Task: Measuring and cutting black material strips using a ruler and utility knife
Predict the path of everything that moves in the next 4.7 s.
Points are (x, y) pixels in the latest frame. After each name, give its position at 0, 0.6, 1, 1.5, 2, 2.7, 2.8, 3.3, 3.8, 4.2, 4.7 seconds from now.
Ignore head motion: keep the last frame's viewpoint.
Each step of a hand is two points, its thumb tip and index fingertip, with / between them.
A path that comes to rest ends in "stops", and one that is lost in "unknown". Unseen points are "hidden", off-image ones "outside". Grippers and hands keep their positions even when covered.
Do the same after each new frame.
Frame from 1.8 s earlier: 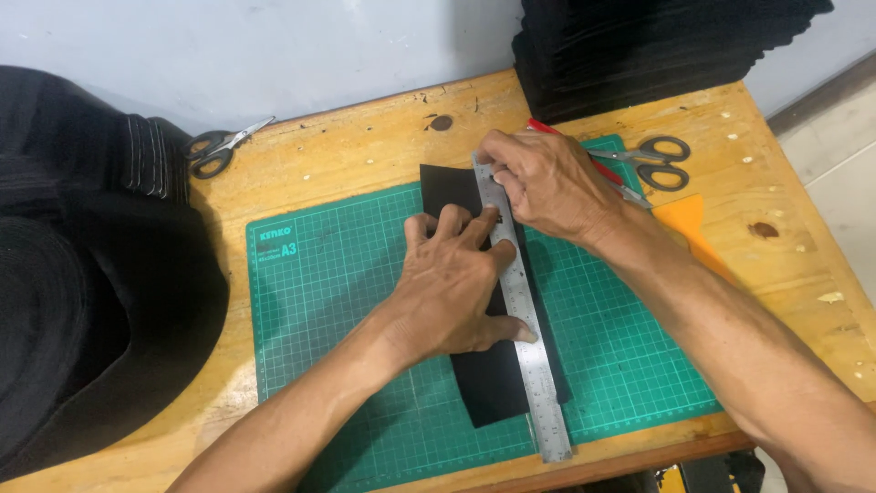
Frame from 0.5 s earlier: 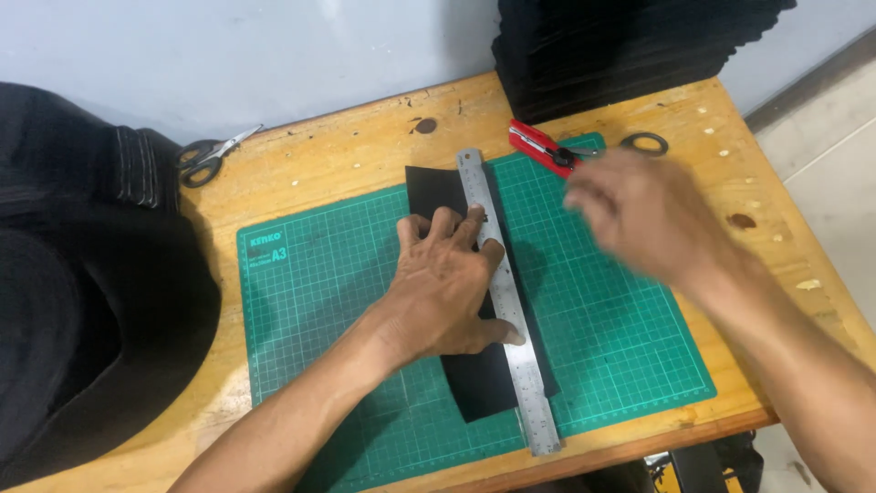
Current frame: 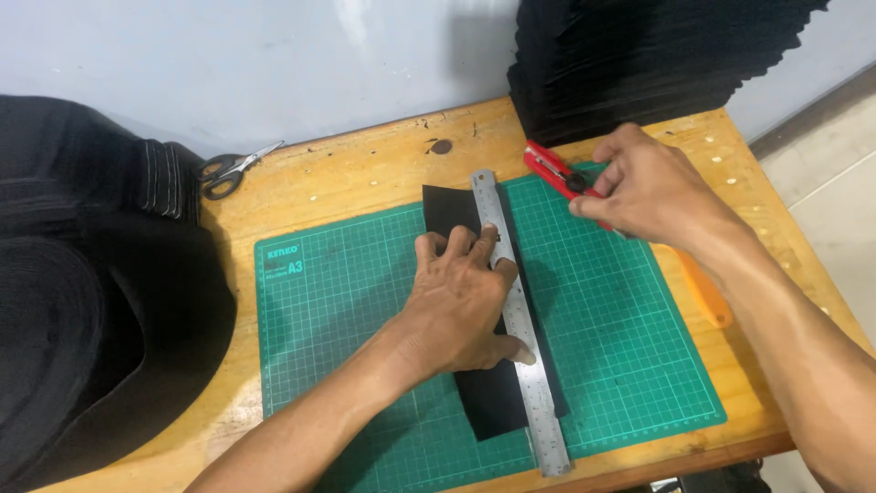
red utility knife: (575, 183) (629, 193) (571, 216) (554, 224) (539, 232) (540, 247) (541, 252) (549, 277) (562, 315) (561, 341) (559, 388)
right hand: (575, 212)/(597, 168) (577, 206)/(589, 179) (524, 211)/(530, 188) (519, 210)/(521, 192) (513, 220)/(512, 199) (517, 231)/(513, 210) (519, 236)/(513, 214) (525, 262)/(522, 238) (538, 299)/(539, 274) (531, 317)/(540, 289) (536, 356)/(544, 330)

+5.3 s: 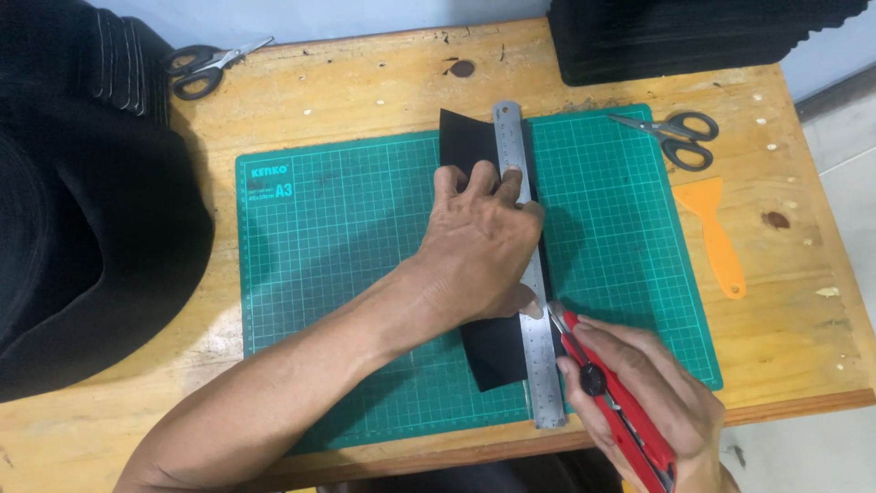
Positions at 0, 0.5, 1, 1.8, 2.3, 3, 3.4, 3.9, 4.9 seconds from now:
red utility knife: (612, 401) (612, 427) (616, 449) (602, 156) (592, 164) (570, 188) (579, 205) (593, 255) (615, 388)
left hand: (536, 318)/(515, 233) (536, 318)/(517, 232) (536, 316)/(519, 228) (524, 303)/(527, 226) (524, 304)/(527, 225) (528, 303)/(525, 231) (528, 302)/(524, 229) (531, 305)/(526, 226) (540, 315)/(519, 225)
right hand: (562, 353)/(571, 325) (569, 386)/(573, 360) (585, 421)/(583, 386) (550, 138)/(566, 113) (542, 148)/(558, 122) (536, 171)/(544, 142) (544, 186)/(549, 154) (559, 239)/(563, 202) (567, 346)/(585, 322)

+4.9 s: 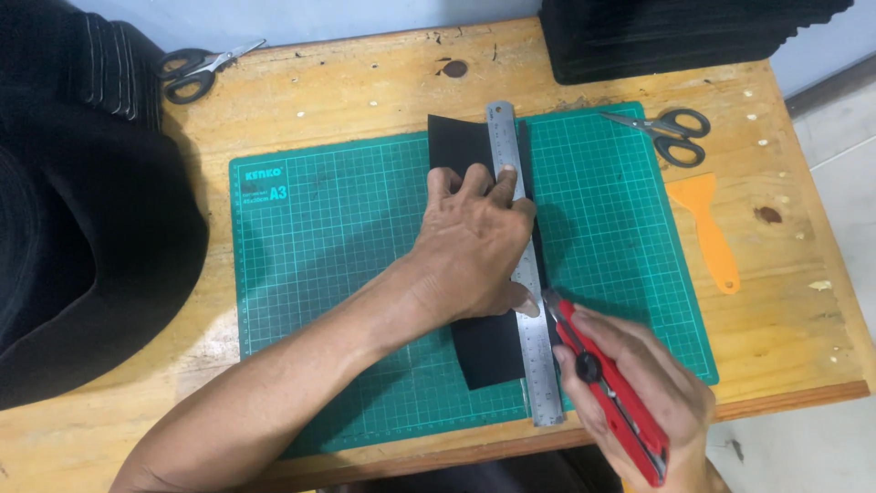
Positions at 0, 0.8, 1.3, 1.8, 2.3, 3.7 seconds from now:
red utility knife: (606, 385) (644, 447) (658, 200) (604, 153) stops
steel ruler: (526, 264) (525, 262) (528, 272) (525, 268) (525, 269) (492, 241)
black fabric sheet: (486, 253) (486, 253) (486, 253) (470, 245) (469, 245) (441, 244)
thin black fabric offcut: hidden (542, 253) (542, 253) (542, 253) (542, 253) (516, 246)
left hand: (534, 314)/(512, 225) (534, 313)/(514, 223) (535, 314)/(517, 216) (494, 222)/(459, 134) (475, 171)/(412, 60) (466, 184)/(448, 116)
right hand: (560, 344)/(578, 319) (606, 439)/(608, 383) (676, 209)/(642, 161) (516, 238)/(536, 207) (516, 156)/(540, 107) (517, 192)/(515, 193)

